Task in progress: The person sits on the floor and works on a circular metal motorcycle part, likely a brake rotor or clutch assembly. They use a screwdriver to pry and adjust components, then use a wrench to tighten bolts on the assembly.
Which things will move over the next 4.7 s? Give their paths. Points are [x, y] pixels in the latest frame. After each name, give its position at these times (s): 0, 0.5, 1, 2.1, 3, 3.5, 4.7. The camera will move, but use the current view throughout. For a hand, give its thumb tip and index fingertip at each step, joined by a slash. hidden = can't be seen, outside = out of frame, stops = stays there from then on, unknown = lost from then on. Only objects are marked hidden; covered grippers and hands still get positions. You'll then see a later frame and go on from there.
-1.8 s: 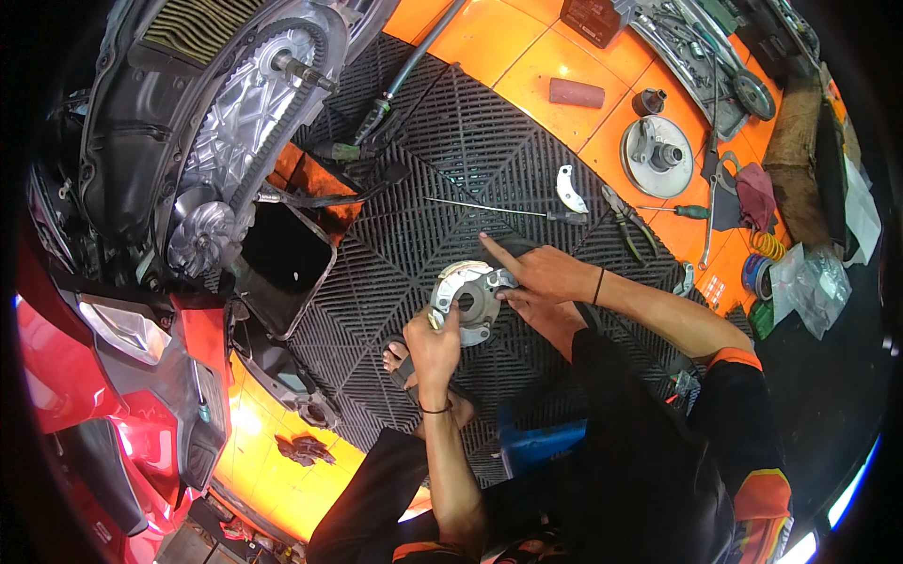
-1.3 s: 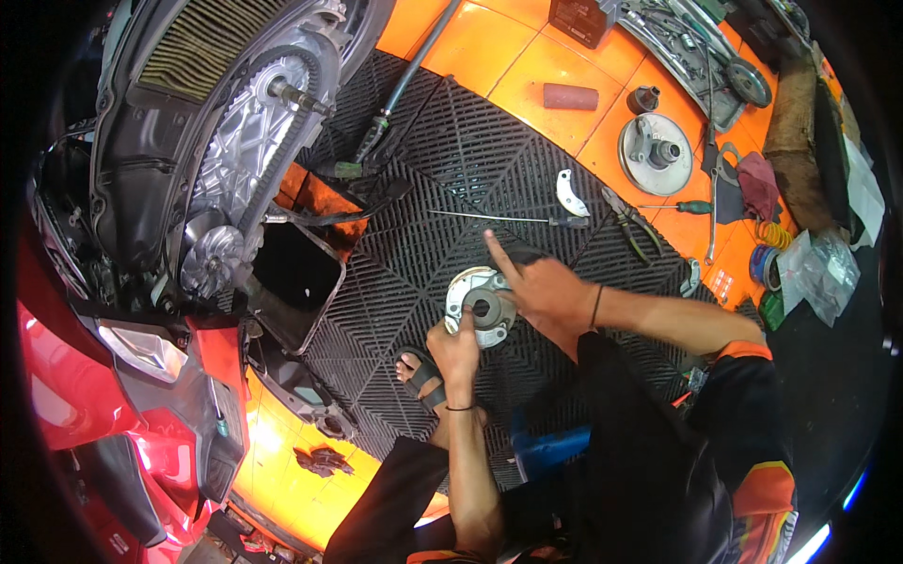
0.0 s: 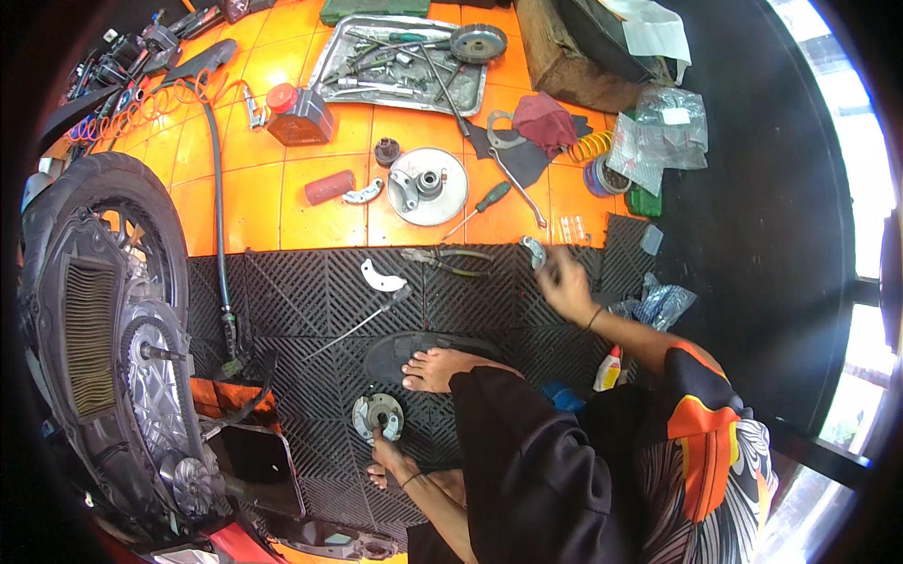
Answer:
round metal clutch assembly: [378, 417] [383, 418] [385, 418] [388, 409] [372, 416] [366, 416] [364, 401]
bright silver clutch shoe: [381, 278] [381, 278] [381, 278] [377, 276] [362, 365] [373, 399] hidden
dark red rag: [545, 123] [545, 123] [619, 95] [565, 112] stops
right hand: [540, 273]/[544, 247] [557, 176]/[568, 141] [636, 103]/[648, 84] [377, 282]/[370, 244] [362, 382]/[322, 340] [334, 369]/[324, 356] [389, 355]/[366, 324]

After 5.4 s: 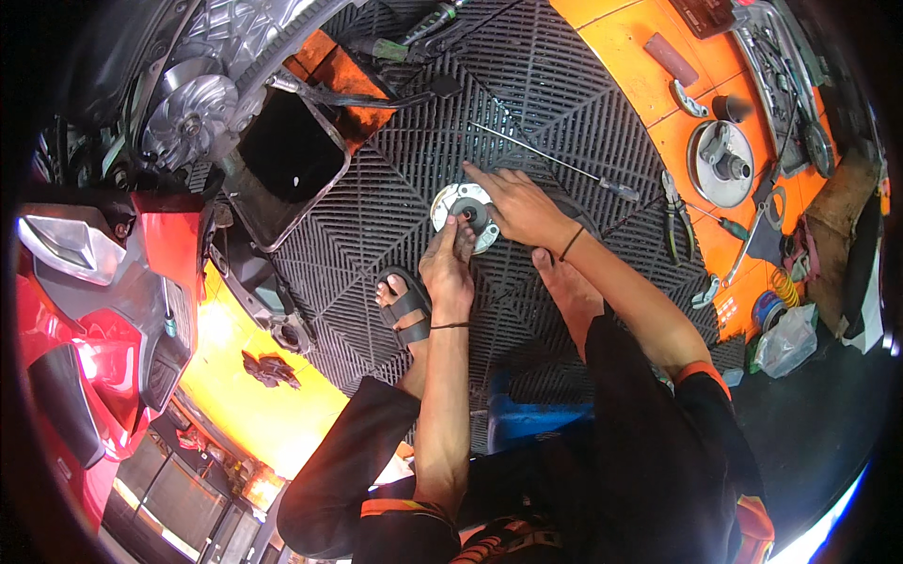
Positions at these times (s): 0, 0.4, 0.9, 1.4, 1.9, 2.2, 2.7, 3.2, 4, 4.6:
round metal clutch assembly: [466, 217] [474, 234] [475, 231] [472, 229] [471, 230] [470, 229] [477, 227] [480, 225] [484, 219] [489, 215]
long black-handled screwdriver: [563, 164] [563, 164] [563, 164] [563, 164] [560, 161] [580, 203] [576, 253] [572, 247] [562, 259] [555, 250]
left hand: [450, 219]/[456, 217] [474, 226]/[481, 228] [485, 227]/[490, 234] [482, 225]/[476, 229] [495, 236]/[488, 227] [497, 231]/[490, 225] [495, 211]/[485, 207] [497, 213]/[489, 208] [497, 209]/[465, 185] [499, 204]/[471, 184]
right hand: [494, 209]/[473, 160] [539, 241]/[539, 189] [548, 241]/[548, 196] [552, 239]/[548, 200] [611, 204]/[610, 180] [621, 250]/[623, 225] [622, 286]/[618, 266] [622, 280]/[619, 263] [611, 300]/[597, 274] [615, 298]/[599, 274]

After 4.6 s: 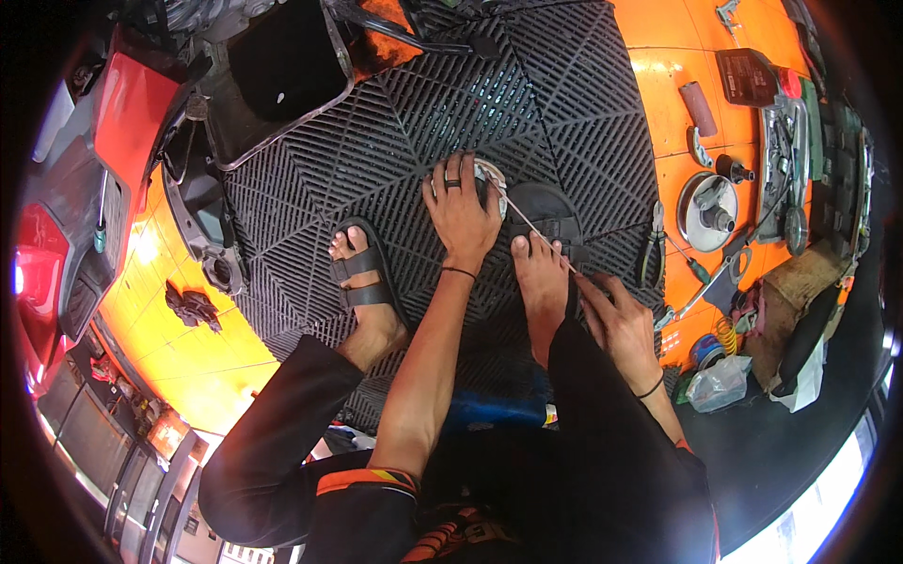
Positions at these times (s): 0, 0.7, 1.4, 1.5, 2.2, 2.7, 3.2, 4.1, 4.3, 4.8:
long black-handled screwdriver: [549, 244] [555, 250] [554, 266] [555, 273] [578, 219] [568, 142] [531, 127] [610, 200] [595, 206] [574, 243]
left hand: [490, 182]/[468, 153] [491, 181]/[472, 154] [496, 180]/[477, 152] [496, 182]/[478, 155] [503, 178]/[481, 152] [504, 174]/[481, 150] [495, 172]/[480, 149] [498, 182]/[483, 180] stops
right hand: [589, 305]/[581, 278] [575, 337]/[581, 309] [569, 342]/[586, 310] [569, 348]/[588, 313] [665, 213]/[625, 208] [606, 56]/[576, 88] [535, 18]/[529, 66] [720, 201]/[698, 196] [692, 211]/[672, 206] [640, 278]/[630, 255]

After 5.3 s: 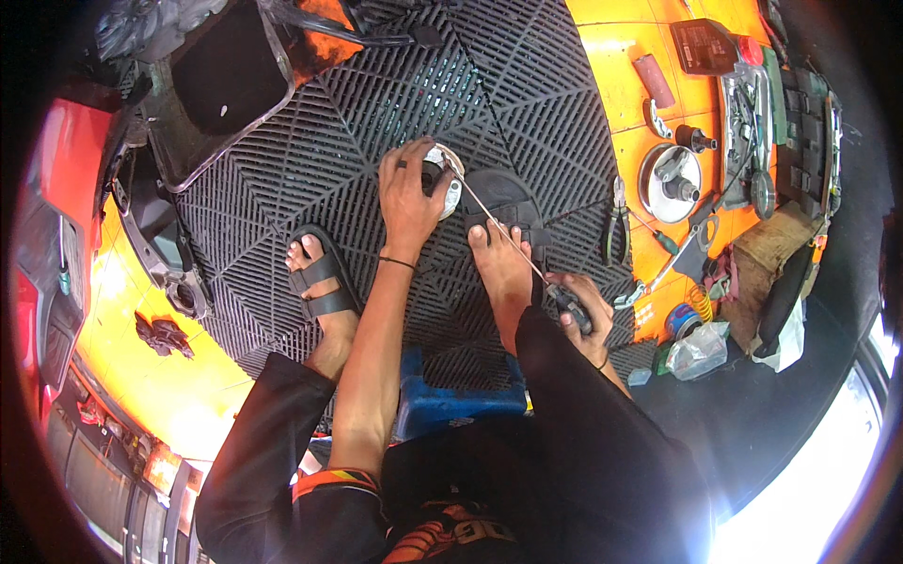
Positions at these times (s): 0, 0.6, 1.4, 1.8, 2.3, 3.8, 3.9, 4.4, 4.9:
round metal clutch assembly: [430, 180] [433, 175] [437, 174] [435, 174] [436, 175] [437, 175] [437, 175] [433, 175] [412, 174]
long black-handled screwdriver: [519, 252] [507, 265] [502, 163] [428, 109] [495, 133] [475, 184] [478, 165] [560, 292] [504, 251]
left hand: [449, 173]/[432, 144] [449, 170]/[429, 137] [456, 163]/[432, 137] [452, 169]/[428, 141] [451, 165]/[428, 138] [459, 160]/[437, 134] [458, 159]/[436, 133] [452, 165]/[429, 136] [433, 162]/[407, 134]
right hand: [558, 313]/[560, 278] [528, 328]/[517, 323] [494, 97]/[470, 112] [372, 140]/[359, 133] [452, 120]/[440, 115] [539, 228]/[556, 239] [552, 155]/[566, 190] [536, 301]/[532, 290] [526, 306]/[519, 252]

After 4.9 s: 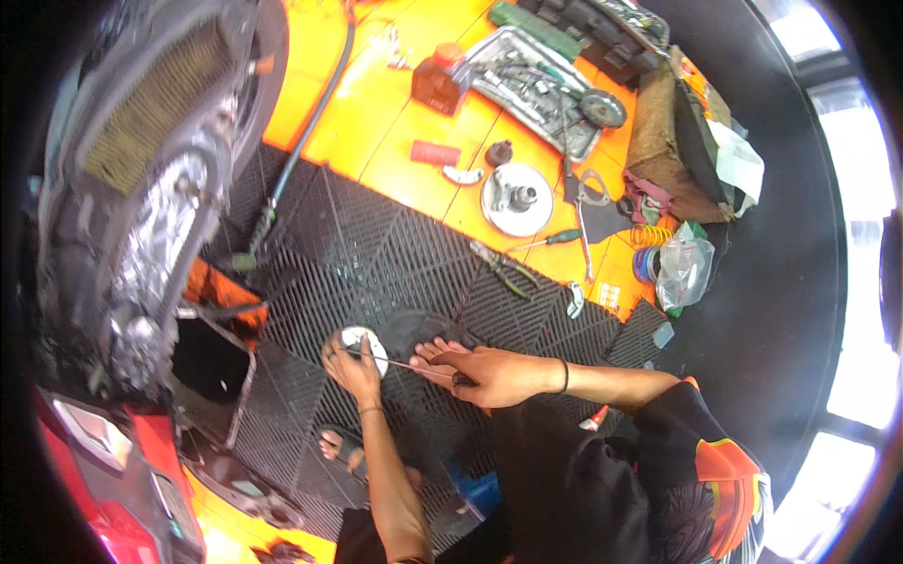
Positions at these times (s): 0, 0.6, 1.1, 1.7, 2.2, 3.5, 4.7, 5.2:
long black-handled screwdriver: [416, 368] [574, 189] hidden hidden hidden hidden hidden hidden
left hand: [365, 337]/[337, 332] [356, 343]/[327, 337] [289, 334]/[266, 319] unknown
right hand: [456, 389]/[431, 359] [572, 222]/[590, 195] [521, 315]/[538, 283] [540, 349]/[543, 339] [588, 299]/[589, 287] [593, 147]/[612, 138] stops

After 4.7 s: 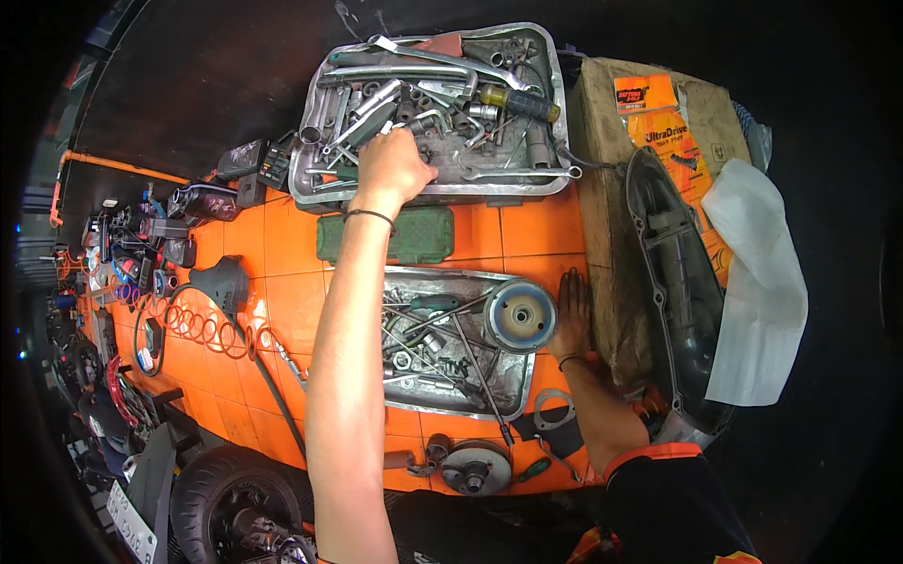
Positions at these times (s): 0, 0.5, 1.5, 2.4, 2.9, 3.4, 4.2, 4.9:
round metal clutch assembly: hidden hidden outside [427, 561] [431, 550] [428, 553] [428, 544] [427, 546]
slim metal wrench: hidden [402, 125] outside [411, 536] [435, 536] [435, 536] [428, 534] [427, 540]
left hand: [429, 174]/[411, 166] [424, 155]/[401, 149] outside [432, 542]/[429, 541] [438, 536]/[434, 539] [435, 539]/[419, 541] [435, 530]/[417, 531] [435, 532]/[416, 533]
right hand: [548, 310]/[569, 274] [550, 308]/[568, 274] [590, 241]/[594, 228] [421, 542]/[419, 533] [439, 539]/[442, 533] [440, 538]/[438, 535] [431, 537]/[432, 533] [430, 542]/[425, 537]

